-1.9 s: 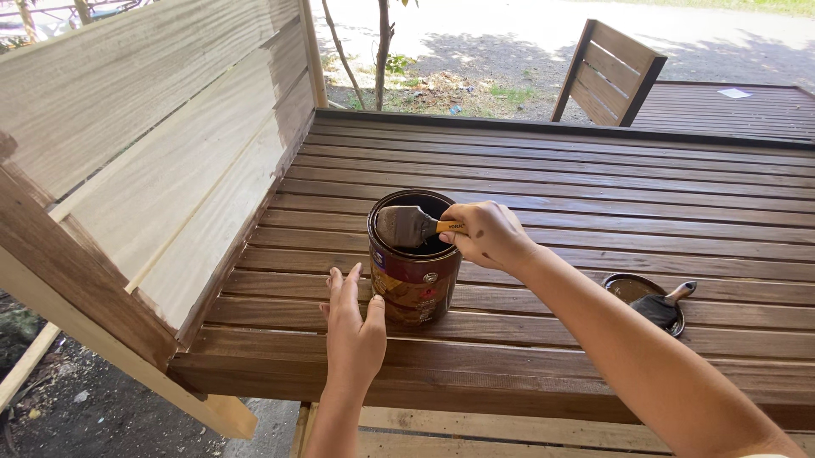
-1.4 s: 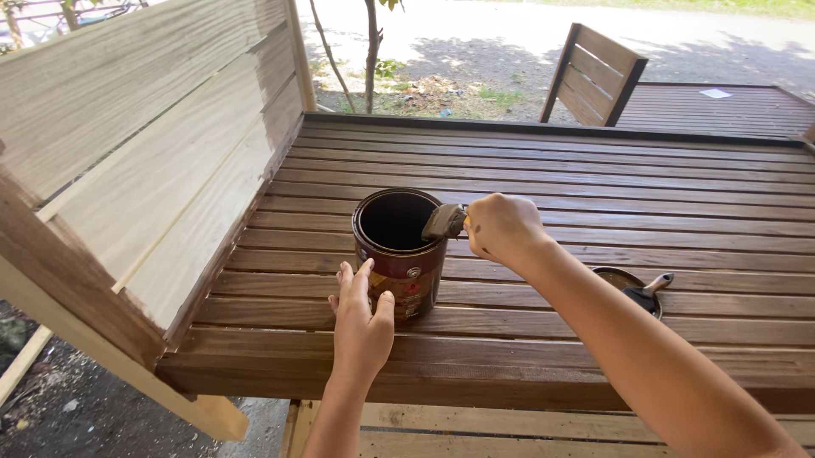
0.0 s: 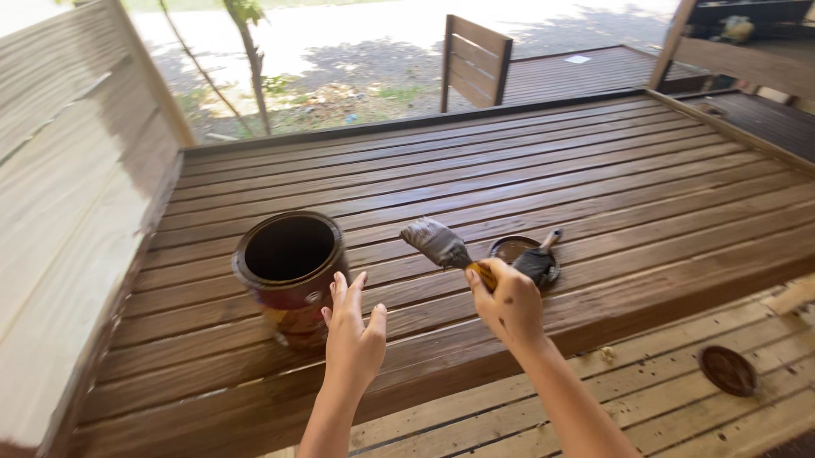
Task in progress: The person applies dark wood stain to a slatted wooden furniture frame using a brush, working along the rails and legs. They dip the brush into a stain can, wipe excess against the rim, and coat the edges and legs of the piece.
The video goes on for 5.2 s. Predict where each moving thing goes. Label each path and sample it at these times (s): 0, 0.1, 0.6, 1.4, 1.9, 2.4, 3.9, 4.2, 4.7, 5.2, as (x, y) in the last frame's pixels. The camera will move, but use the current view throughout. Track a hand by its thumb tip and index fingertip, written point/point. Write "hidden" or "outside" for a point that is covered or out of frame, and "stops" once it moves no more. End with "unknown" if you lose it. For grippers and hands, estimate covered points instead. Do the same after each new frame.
paintbrush with yellow handle: (456, 254) (483, 265) (687, 313) outside outside outside outside outside outside outside
left hand: (380, 307)/(361, 275) (403, 309)/(385, 277) (564, 323)/(545, 288) (760, 323)/(743, 291) (805, 330)/(798, 295) outside outside/(813, 282) outside/(803, 285) outside/(804, 282) (814, 313)/(798, 285)
right hand: (469, 270)/(476, 268) (497, 285)/(502, 284) (705, 342)/(698, 348) outside outside outside outside outside outside outside

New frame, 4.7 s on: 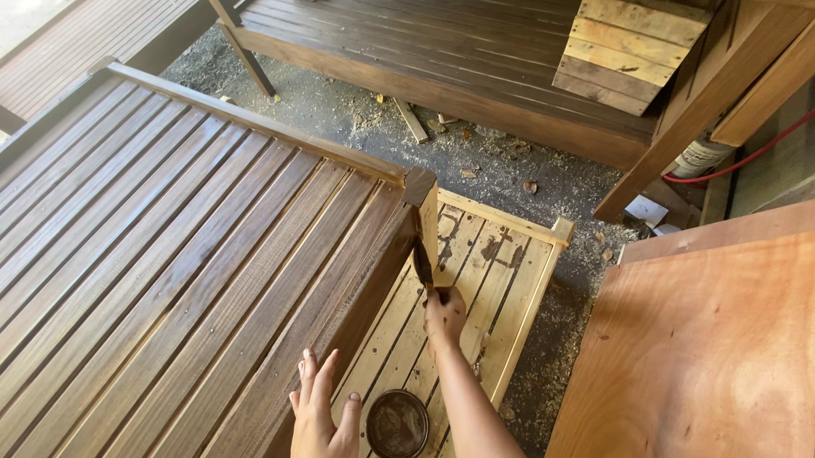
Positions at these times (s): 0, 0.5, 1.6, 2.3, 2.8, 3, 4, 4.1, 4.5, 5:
paintbrush with yellow handle: (425, 271) (426, 269) (438, 268) (433, 270) (431, 271) (423, 272) (405, 297) (415, 276) (400, 295) (405, 273)
left hand: (353, 396)/(332, 348) (350, 401)/(329, 353) (346, 411)/(325, 368) (342, 415)/(321, 371) (353, 414)/(334, 367) (352, 410)/(331, 363) (343, 400)/(321, 355) (343, 404)/(321, 358) (323, 402)/(300, 359) (321, 408)/(297, 362)
right hand: (432, 287)/(431, 290) (432, 288)/(431, 296) (445, 289)/(445, 292) (438, 284)/(435, 288) (439, 286)/(438, 285) (432, 287)/(433, 288) (408, 319)/(406, 322) (414, 300)/(413, 303) (396, 321)/(395, 324) (401, 305)/(402, 316)

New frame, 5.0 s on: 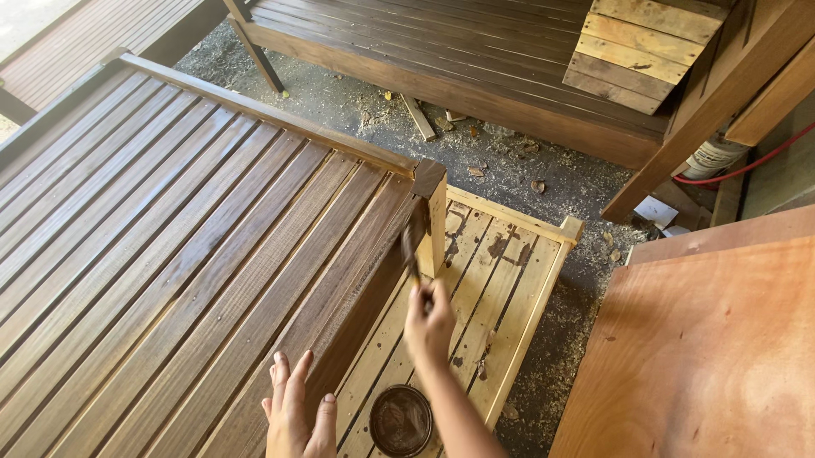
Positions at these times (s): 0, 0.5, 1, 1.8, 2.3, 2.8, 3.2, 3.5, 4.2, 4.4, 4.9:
paintbrush with yellow handle: (414, 265) (393, 293) (350, 350) (296, 456) (410, 274) outside (303, 449) (397, 280) (425, 289) (460, 263) (424, 238)
left hand: (328, 397)/(305, 350) (296, 409)/(269, 367) outside outside outside outside outside outside (313, 443)/(285, 397) (345, 433)/(320, 381) (364, 371)/(337, 332)
right hand: (409, 297)/(409, 308) (398, 322)/(398, 333) (350, 380)/(350, 389) outside (406, 290)/(411, 291) outside outside (395, 298)/(400, 301) (441, 308)/(440, 312) (474, 282)/(469, 288) (421, 255)/(423, 257)

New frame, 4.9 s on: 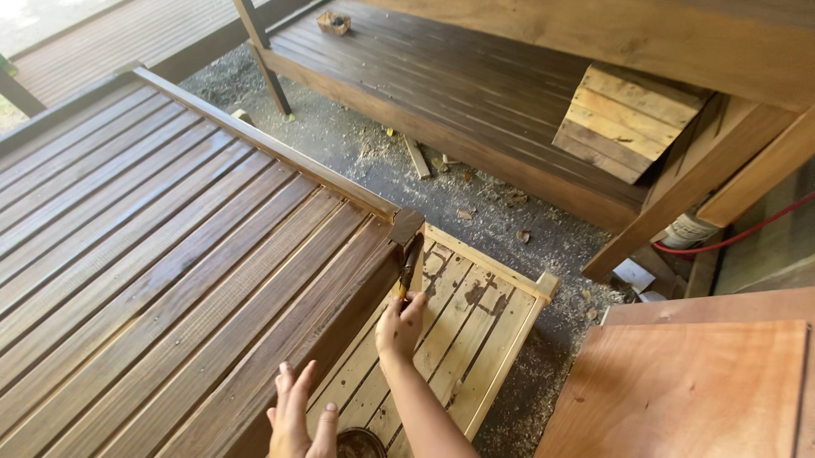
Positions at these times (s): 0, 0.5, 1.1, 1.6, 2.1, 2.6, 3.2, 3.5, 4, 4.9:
paintbrush with yellow handle: (406, 276) (399, 282) (399, 281) (423, 261) (431, 289) (429, 284) (407, 323) (416, 291) (417, 322) (414, 319)
left hand: (329, 404)/(308, 361) (308, 400)/(287, 362) (327, 390)/(312, 344) (337, 393)/(327, 346) (350, 404)/(340, 357) (360, 403)/(351, 356) (349, 397)/(338, 350) (353, 398)/(342, 351) (358, 400)/(346, 354) (389, 407)/(375, 369)
right hand: (401, 292)/(403, 295) (384, 312)/(384, 318) (388, 308)/(386, 316) (421, 291)/(420, 296) (441, 307)/(440, 309) (434, 316)/(433, 318) (413, 348)/(411, 349) (428, 321)/(426, 321) (428, 345)/(426, 344) (427, 333)/(417, 333)

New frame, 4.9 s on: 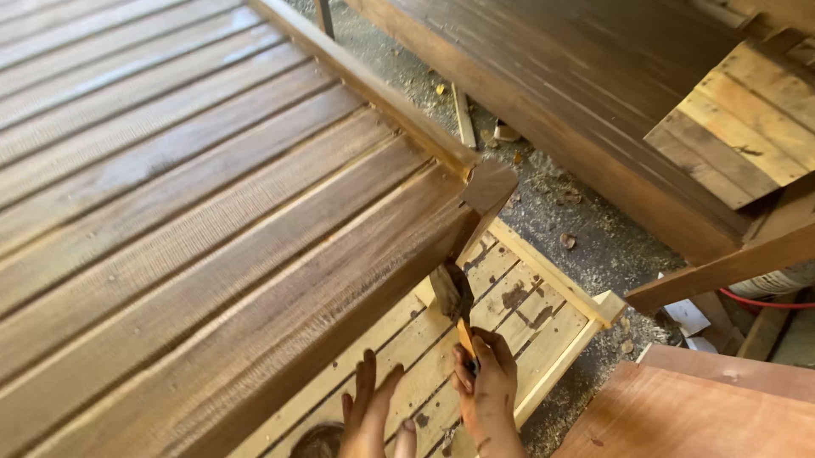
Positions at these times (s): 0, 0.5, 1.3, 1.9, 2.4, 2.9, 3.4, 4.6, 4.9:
paintbrush with yellow handle: (458, 309) (432, 299) (433, 291) (463, 290) (435, 296) (435, 301) (439, 299) (418, 320) (412, 313)
left hand: (407, 415)/(397, 360) (422, 405)/(408, 359) (426, 390)/(412, 346) (407, 397)/(396, 358) (409, 384)/(397, 346) (401, 386)/(390, 352) (427, 383)/(411, 339) (401, 375)/(380, 341) (394, 384)/(373, 351)
right hand: (473, 331)/(459, 327) (441, 336)/(441, 320) (441, 324)/(439, 308) (474, 322)/(469, 315) (450, 326)/(444, 314) (455, 331)/(442, 315) (460, 332)/(448, 311) (416, 334)/(417, 340) (414, 329)/(412, 337)

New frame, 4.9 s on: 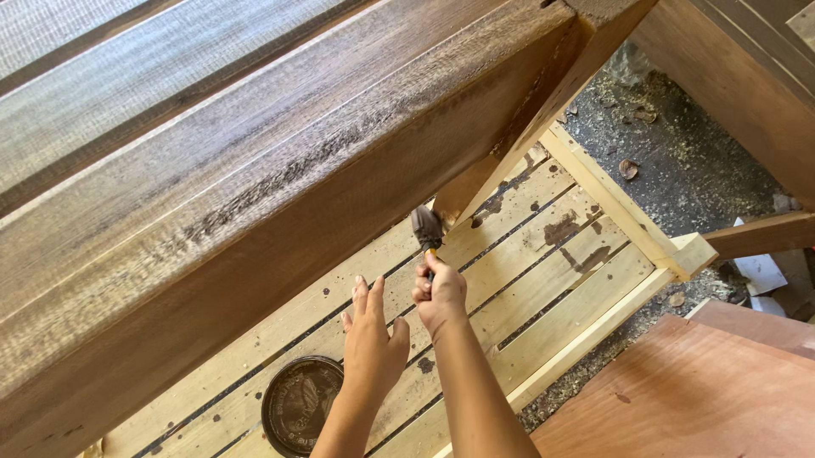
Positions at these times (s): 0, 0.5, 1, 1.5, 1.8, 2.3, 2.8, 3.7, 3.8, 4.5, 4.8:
paintbrush with yellow handle: (429, 237) (429, 243) (448, 253) (460, 242) (438, 245) (453, 240) (467, 269) (434, 246) (444, 243) (445, 227) (473, 223)
left hand: (398, 320)/(376, 279) (389, 327)/(369, 284) (391, 334)/(369, 290) (398, 336)/(378, 294) (386, 334)/(366, 293) (383, 331)/(362, 290) (384, 329)/(364, 289) (381, 337)/(361, 297) (381, 338)/(361, 297) (378, 337)/(355, 295) (397, 336)/(374, 291)
right hand: (431, 257)/(427, 266) (428, 262)/(424, 269) (449, 271)/(445, 280) (471, 278)/(456, 278) (446, 266)/(436, 270) (462, 269)/(450, 273) (472, 295)/(459, 297) (443, 262)/(438, 262) (458, 258)/(450, 260) (461, 240)/(456, 245) (493, 261)/(476, 246)

